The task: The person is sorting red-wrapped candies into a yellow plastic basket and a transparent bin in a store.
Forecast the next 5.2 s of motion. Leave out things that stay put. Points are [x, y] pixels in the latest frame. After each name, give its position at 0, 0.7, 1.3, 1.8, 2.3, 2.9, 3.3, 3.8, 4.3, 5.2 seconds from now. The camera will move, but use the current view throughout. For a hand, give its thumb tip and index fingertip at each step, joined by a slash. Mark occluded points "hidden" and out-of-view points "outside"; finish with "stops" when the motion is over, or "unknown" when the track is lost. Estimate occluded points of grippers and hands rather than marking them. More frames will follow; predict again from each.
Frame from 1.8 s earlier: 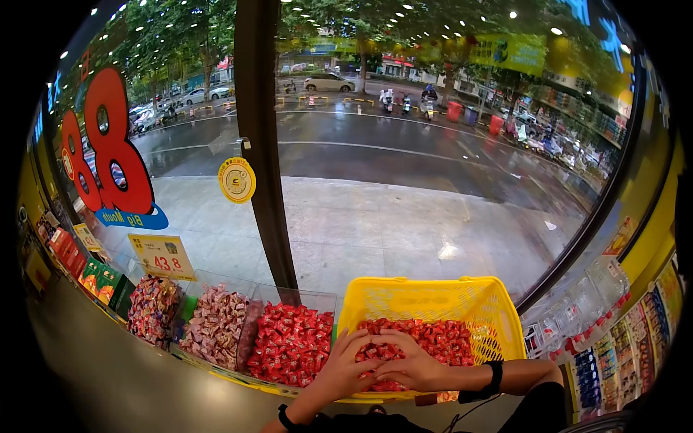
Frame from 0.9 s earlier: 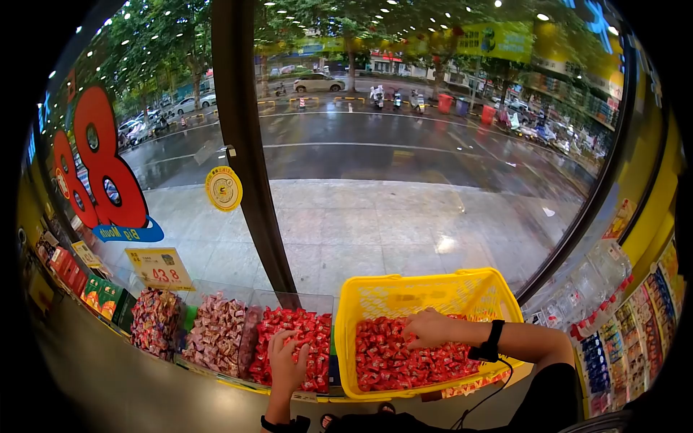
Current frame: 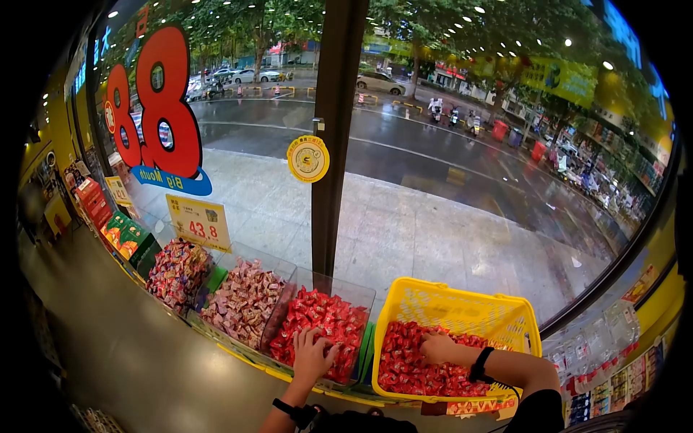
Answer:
red-wrapped candy: hidden [420, 374] [428, 380] [329, 335] hidden hidden hidden hidden hidden hidden
left hand: [336, 348]/[328, 344] [412, 384]/[412, 371] [421, 384]/[423, 374] [338, 336]/[333, 333] [378, 320]/[376, 312] [457, 366]/[465, 350] [435, 376]/[439, 368] [441, 387]/[453, 375] [490, 372]/[488, 369] [488, 378]/[492, 368]
right hand: [424, 360]/[429, 356] [424, 383]/[422, 369] [432, 387]/[433, 376] [447, 383]/[448, 376] [481, 381]/[484, 375] [500, 374]/[502, 370] [500, 377]/[502, 373] [496, 378]/[498, 374] [503, 374]/[511, 364] [499, 381]/[500, 371]

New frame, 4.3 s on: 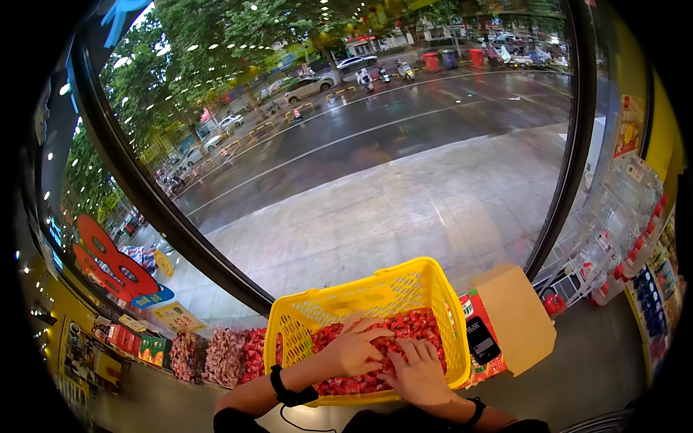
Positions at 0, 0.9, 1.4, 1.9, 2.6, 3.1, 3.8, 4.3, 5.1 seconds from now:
red-wrapped candy: [387, 365] [369, 374] [249, 358] [263, 371] hidden hidden hidden hidden hidden
red-wrapped candy: hidden hidden hidden hidden hidden hidden [244, 370] [258, 367] hidden
left hand: [377, 369]/[376, 364] [361, 379]/[362, 368] [253, 358]/[248, 356] [267, 370]/[263, 369] [269, 372]/[264, 360] [271, 373]/[267, 362] [255, 378]/[249, 368] [259, 369]/[255, 365] [285, 380]/[277, 354]
right hand: [384, 372]/[392, 358] [382, 380]/[378, 370] [385, 369]/[388, 363] [315, 363]/[318, 351] [329, 350]/[334, 337] [329, 343]/[336, 337] [247, 390]/[241, 372] [256, 379]/[250, 366] [343, 355]/[333, 339]

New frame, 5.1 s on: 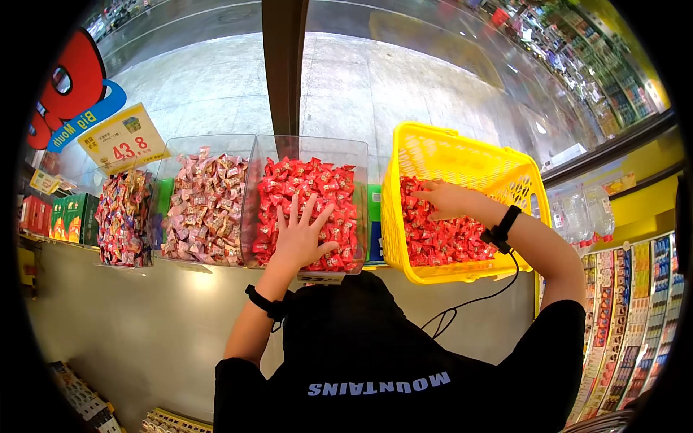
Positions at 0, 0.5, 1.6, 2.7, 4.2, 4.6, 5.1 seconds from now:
red-wrapped candy: hidden hidden hidden hidden [446, 192] [322, 207] hidden
left hand: [336, 247]/[328, 205] [335, 237]/[329, 194] [338, 187]/[335, 179] [492, 203]/[494, 196] [434, 201]/[436, 185] [324, 215]/[319, 207] [320, 215]/[317, 201]
right hand: [429, 218]/[412, 195] [422, 210]/[421, 205] [447, 251]/[447, 237] [500, 251]/[504, 245] [457, 204]/[457, 188] [428, 213]/[424, 197] [418, 216]/[411, 209]

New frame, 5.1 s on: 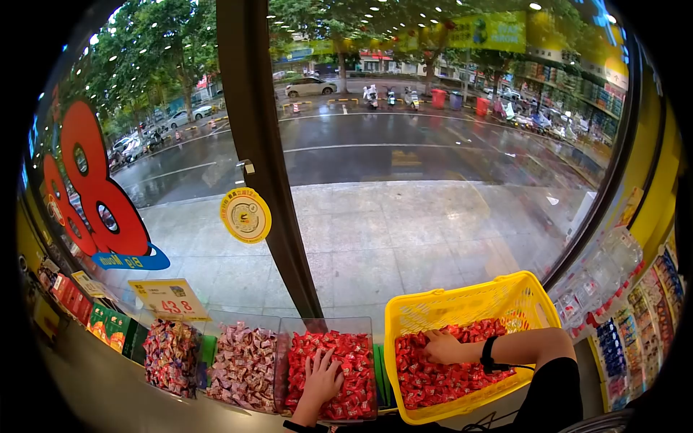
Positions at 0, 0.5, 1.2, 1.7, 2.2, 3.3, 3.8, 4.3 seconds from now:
red-wrapped candy: hidden hidden [403, 379] [385, 382] [336, 389] hidden hidden hidden
left hand: [341, 375]/[338, 364] [340, 375]/[337, 363] [385, 382]/[386, 365] [381, 386]/[379, 379] [344, 392]/[337, 386] [369, 385]/[369, 374] [398, 388]/[395, 374] [412, 386]/[407, 366]
right hand: [432, 361]/[425, 355] [427, 363]/[425, 357] [411, 384]/[403, 377] [402, 386]/[398, 375] [438, 368]/[430, 346] [448, 364]/[453, 356] [427, 381]/[433, 373] [424, 385]/[428, 377]

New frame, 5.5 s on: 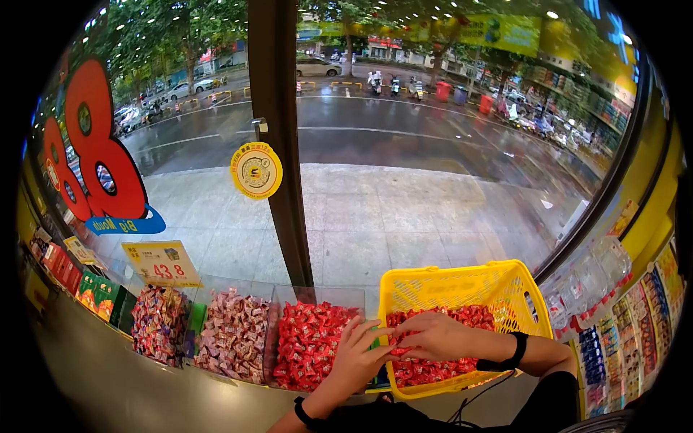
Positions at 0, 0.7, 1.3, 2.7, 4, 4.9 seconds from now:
red-wrapped candy: [397, 352] [326, 352] hidden hidden hidden hidden
red-wrapped candy: hidden hidden hidden hidden [406, 337] [369, 355]
left hand: [392, 357]/[391, 349] [332, 355]/[324, 354] [327, 365]/[318, 364] [321, 365]/[315, 361] [327, 362]/[324, 351] [362, 365]/[360, 359]
right hand: [406, 358]/[406, 347] [424, 335]/[425, 325] [420, 349]/[422, 341] [417, 339]/[411, 320] [412, 342]/[408, 341] [402, 365]/[396, 356]

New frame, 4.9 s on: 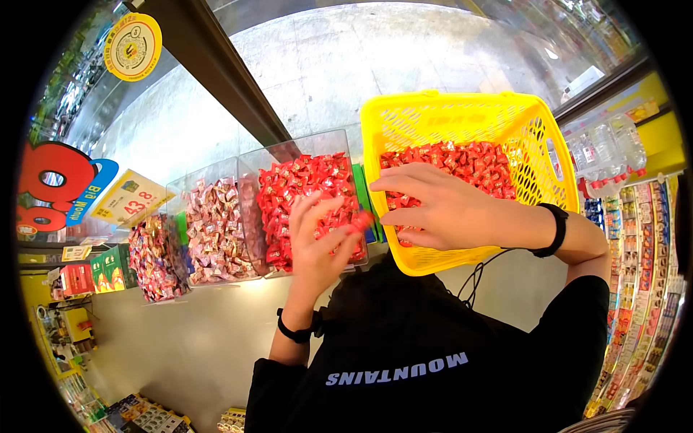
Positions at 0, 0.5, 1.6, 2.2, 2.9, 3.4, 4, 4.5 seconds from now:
red-wrapped candy: [361, 222] [331, 169] hidden hidden hidden hidden hidden hidden
red-wrapped candy: hidden hidden [467, 181] [544, 177] [315, 202] [319, 207] hidden hidden
red-wrapped candy: hidden hidden hidden hidden hidden hidden [438, 179] [418, 242]
left hand: [353, 236]/[349, 229] [331, 176]/[326, 164] [460, 187]/[460, 180] [536, 178]/[539, 167] [320, 204]/[313, 200] [324, 211]/[316, 198] [327, 226]/[321, 219] [395, 245]/[410, 237]
right hand: [404, 236]/[394, 224] [483, 243]/[479, 228] [531, 213]/[535, 201] [530, 209]/[536, 197] [525, 209]/[528, 200] [502, 176]/[500, 165] [441, 189]/[440, 179] [417, 260]/[419, 242]

